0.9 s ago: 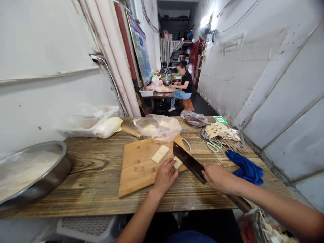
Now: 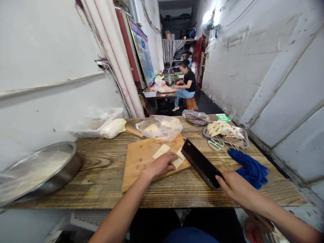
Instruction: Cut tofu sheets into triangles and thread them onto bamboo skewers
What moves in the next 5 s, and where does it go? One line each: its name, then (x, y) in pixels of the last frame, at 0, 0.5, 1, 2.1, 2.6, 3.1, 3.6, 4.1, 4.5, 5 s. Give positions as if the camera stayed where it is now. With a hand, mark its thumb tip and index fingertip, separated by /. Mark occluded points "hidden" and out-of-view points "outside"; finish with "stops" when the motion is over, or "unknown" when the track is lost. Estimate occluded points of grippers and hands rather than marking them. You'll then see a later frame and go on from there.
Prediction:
dark steel cleaver: (201, 164) (203, 166) (191, 162) (186, 157) (185, 157) (185, 157) (186, 157) (185, 161) (190, 141) (185, 141)
pale tofu piece: (178, 163) (178, 166) (175, 163) (176, 163) (176, 163) (176, 163) (176, 163) (175, 164) (176, 159) (186, 154)
left hand: (176, 169)/(182, 161) (178, 172)/(180, 163) (175, 168)/(170, 158) (173, 173)/(177, 167) (173, 174)/(178, 166) (173, 174)/(178, 166) (173, 174)/(178, 166) (175, 172)/(177, 167) (175, 164)/(177, 161) (188, 156)/(184, 148)
right hand: (217, 174)/(215, 179) (218, 178)/(216, 182) (209, 169)/(208, 171) (202, 157)/(205, 160) (201, 156)/(204, 158) (201, 156)/(205, 159) (200, 157)/(205, 160) (202, 162)/(205, 165) (205, 148)/(207, 152) (202, 148)/(205, 148)

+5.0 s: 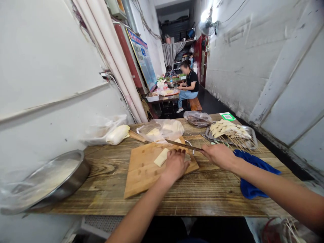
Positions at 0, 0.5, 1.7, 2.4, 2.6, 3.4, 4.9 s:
dark steel cleaver: (184, 145) (185, 146) (186, 157) (183, 160) (183, 160) (181, 159) (175, 160)
pale tofu square: hidden hidden (170, 167) (168, 166) (168, 166) (167, 167) (162, 163)
left hand: (188, 161)/(184, 152) (187, 169)/(187, 166) (176, 170)/(170, 158) (169, 174)/(172, 171) (173, 178)/(172, 169) (171, 175)/(169, 167) (170, 178)/(172, 172)
right hand: (202, 152)/(205, 152) (202, 152)/(207, 153) (202, 163)/(206, 167) (198, 164)/(203, 169) (198, 164)/(202, 168) (196, 164)/(200, 168) (190, 156)/(196, 157)

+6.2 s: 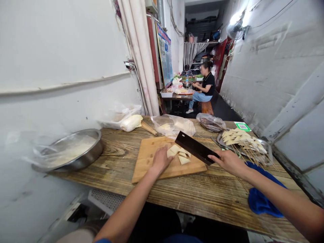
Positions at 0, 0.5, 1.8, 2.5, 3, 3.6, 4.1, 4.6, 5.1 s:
dark steel cleaver: (196, 148) (183, 163) (190, 158) (197, 156) (196, 158) (181, 164) (178, 159) (180, 167) (179, 164)
rectangular tofu sheet: (173, 151) (164, 164) (160, 163) (165, 159) (164, 162) stops
left hand: (172, 156)/(170, 148) (163, 172)/(161, 164) (159, 174)/(156, 167) (164, 156)/(162, 153) unknown
right hand: (210, 155)/(213, 161) (196, 169)/(201, 174) (205, 165)/(210, 172) (211, 168)/(215, 178) (210, 168)/(214, 179) (195, 173)/(199, 179) (192, 168)/(198, 174) (195, 176)/(199, 182) (194, 173)/(199, 178)

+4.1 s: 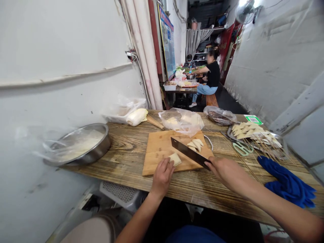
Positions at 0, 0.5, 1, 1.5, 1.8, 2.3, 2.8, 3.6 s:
dark steel cleaver: (190, 153) (193, 161) (192, 158) (183, 154) (180, 154) (180, 155) stops
right hand: (206, 163)/(212, 168) (210, 171)/(213, 177) (209, 168)/(214, 173) (200, 160)/(205, 164) (197, 157)/(203, 161) (197, 158)/(203, 161) (196, 158)/(202, 160) (195, 160)/(199, 162)

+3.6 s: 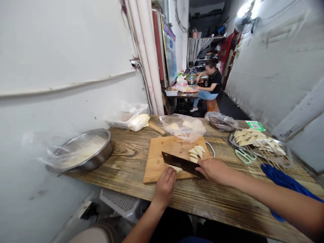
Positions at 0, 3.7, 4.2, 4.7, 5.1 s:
dark steel cleaver: (183, 165) (228, 141) (230, 141) (231, 140) (231, 139)
rectangular tofu sheet: (176, 168) (196, 162) stops
right hand: (197, 169)/(202, 171) (236, 159)/(231, 161) (237, 159)/(232, 162) (236, 158)/(234, 164) (236, 158)/(234, 165)

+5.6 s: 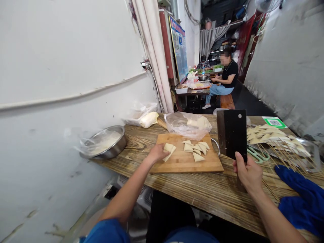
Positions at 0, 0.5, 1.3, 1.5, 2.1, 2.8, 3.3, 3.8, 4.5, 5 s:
dark steel cleaver: (232, 135) (222, 137) (174, 151) (174, 151) (175, 150) (176, 150) (175, 154) stops
stack of tofu sheets: (169, 151) (170, 152) (166, 156) (166, 156) (166, 156) (169, 159) stops
left hand: (169, 154)/(167, 149) (171, 158)/(168, 145) (167, 161)/(166, 155) (167, 161)/(166, 155) (169, 160)/(166, 155) (170, 164)/(168, 154) (166, 168)/(168, 163) stops
right hand: (236, 154)/(236, 163) (228, 157)/(228, 163) (184, 155)/(191, 158) (185, 155)/(191, 158) unknown

